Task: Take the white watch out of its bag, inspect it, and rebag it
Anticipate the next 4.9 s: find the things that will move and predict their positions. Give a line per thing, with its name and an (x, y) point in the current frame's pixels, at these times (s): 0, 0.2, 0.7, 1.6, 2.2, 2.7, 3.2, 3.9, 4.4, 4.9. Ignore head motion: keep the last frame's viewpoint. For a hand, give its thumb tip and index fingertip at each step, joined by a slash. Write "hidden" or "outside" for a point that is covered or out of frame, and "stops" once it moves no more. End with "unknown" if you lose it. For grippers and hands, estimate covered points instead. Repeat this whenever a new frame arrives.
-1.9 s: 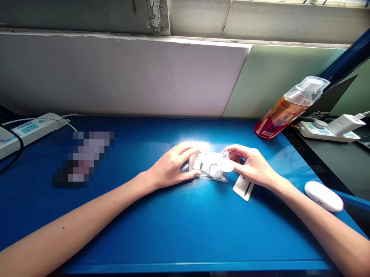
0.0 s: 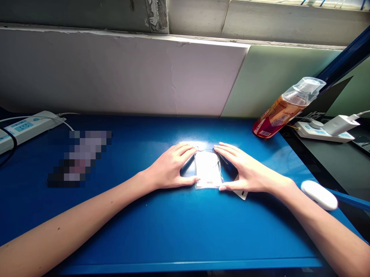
white wristwatch: (209, 167) (208, 167) hidden hidden hidden hidden hidden (203, 158) (205, 159) hidden
clear plastic bag: (208, 169) (207, 169) (207, 168) (207, 167) (207, 167) (207, 168) (208, 167) (203, 157) (204, 159) (204, 162)
left hand: (199, 181)/(200, 152) (199, 186)/(202, 151) (199, 189)/(200, 151) (199, 189)/(202, 152) (199, 189)/(201, 152) (199, 189)/(200, 151) (198, 186)/(200, 149) (194, 165)/(195, 149) (198, 175)/(198, 150) (194, 169)/(198, 159)
right hand: (220, 192)/(214, 150) (219, 191)/(213, 149) (218, 190)/(214, 148) (219, 188)/(214, 149) (219, 189)/(215, 149) (218, 188)/(215, 148) (219, 177)/(216, 149) (223, 167)/(222, 168) (220, 176)/(213, 153) (224, 167)/(215, 164)

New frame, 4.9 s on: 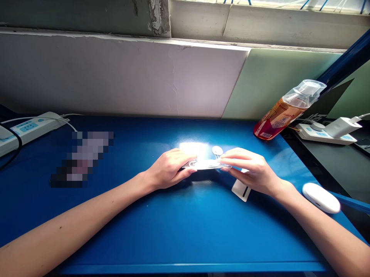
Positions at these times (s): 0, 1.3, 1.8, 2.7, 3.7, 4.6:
left hand: (195, 170)/(199, 160) (200, 182)/(200, 157) (200, 183)/(198, 155) (199, 181)/(200, 154) (200, 175)/(201, 153) (197, 173)/(199, 151)
right hand: (225, 169)/(216, 165) (218, 180)/(212, 156) (218, 182)/(214, 153) (221, 174)/(216, 153) (222, 164)/(215, 156) (224, 157)/(222, 154)

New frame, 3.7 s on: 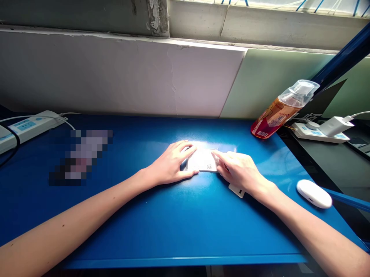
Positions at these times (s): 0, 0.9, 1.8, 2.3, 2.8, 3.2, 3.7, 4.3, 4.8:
right hand: (220, 162)/(213, 155) (222, 155)/(219, 152) (218, 163)/(214, 154) (217, 164)/(214, 155) (218, 162)/(214, 156) (219, 161)/(216, 154) (227, 159)/(223, 153) (219, 162)/(216, 151) (226, 162)/(221, 143)

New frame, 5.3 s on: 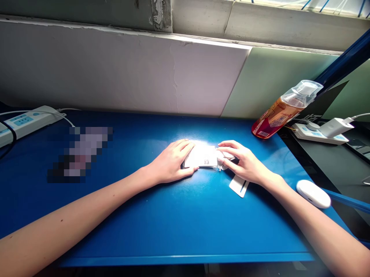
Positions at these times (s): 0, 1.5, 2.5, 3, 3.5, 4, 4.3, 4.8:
white wristwatch: (226, 155) (230, 142) (225, 147) (224, 127) (208, 136) (207, 141) (208, 139) (210, 138)
clear plastic bag: (202, 156) (203, 157) (192, 149) stops
left hand: (197, 169)/(197, 147) (196, 169)/(198, 147) (201, 164)/(208, 139) (223, 151)/(227, 159) (215, 146)/(228, 161) (216, 153)/(230, 163) stops
right hand: (220, 160)/(215, 153) (229, 150)/(232, 131) (224, 151)/(220, 143) (220, 126)/(216, 133) (208, 112)/(190, 117) (200, 124)/(184, 129) (209, 114)/(186, 126) (208, 118)/(188, 125)

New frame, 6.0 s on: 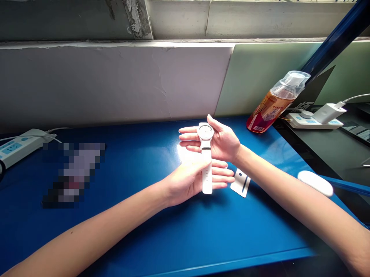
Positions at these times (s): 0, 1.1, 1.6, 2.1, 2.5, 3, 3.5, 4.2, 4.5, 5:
left hand: (213, 158)/(231, 167) (212, 156)/(229, 167) (216, 157)/(226, 162) (213, 159)/(227, 163) (213, 163)/(226, 164) (214, 163)/(229, 167) (216, 166)/(228, 165) stops
right hand: (206, 118)/(182, 131) (205, 124)/(183, 129) (203, 117)/(203, 123) (198, 133)/(185, 127) (197, 142)/(184, 126) (196, 140)/(183, 132) (200, 125)/(182, 134) (202, 120)/(181, 134) (208, 113)/(183, 132) (208, 113)/(182, 134)

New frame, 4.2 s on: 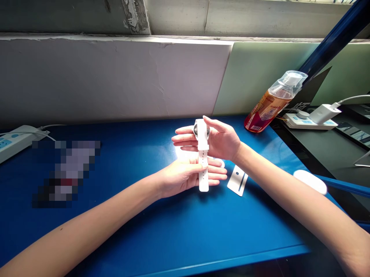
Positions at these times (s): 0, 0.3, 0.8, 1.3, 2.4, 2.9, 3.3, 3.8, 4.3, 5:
white wristwatch: (202, 142) (203, 142) (202, 143) (202, 143) (222, 141) (215, 158) (217, 154) (207, 146) (211, 153) (217, 149)
clear plastic bag: (189, 155) (189, 155) (189, 155) (189, 155) (189, 155) (189, 155) (189, 155) (189, 155) (204, 163) (204, 161)
left hand: (213, 165)/(225, 164) (212, 165)/(225, 163) (212, 166)/(224, 164) (212, 165)/(226, 166) (213, 157)/(220, 159) (229, 176)/(230, 181) (224, 168)/(225, 173) (193, 157)/(201, 152) (199, 159)/(206, 153) (206, 174)/(204, 151)
right hand: (200, 118)/(178, 132) (206, 111)/(180, 130) (205, 110)/(179, 132) (203, 115)/(177, 131) (229, 134)/(225, 132) (224, 146)/(207, 142) (237, 136)/(213, 136) (220, 143)/(212, 140) (213, 152)/(213, 151) (224, 146)/(223, 144)

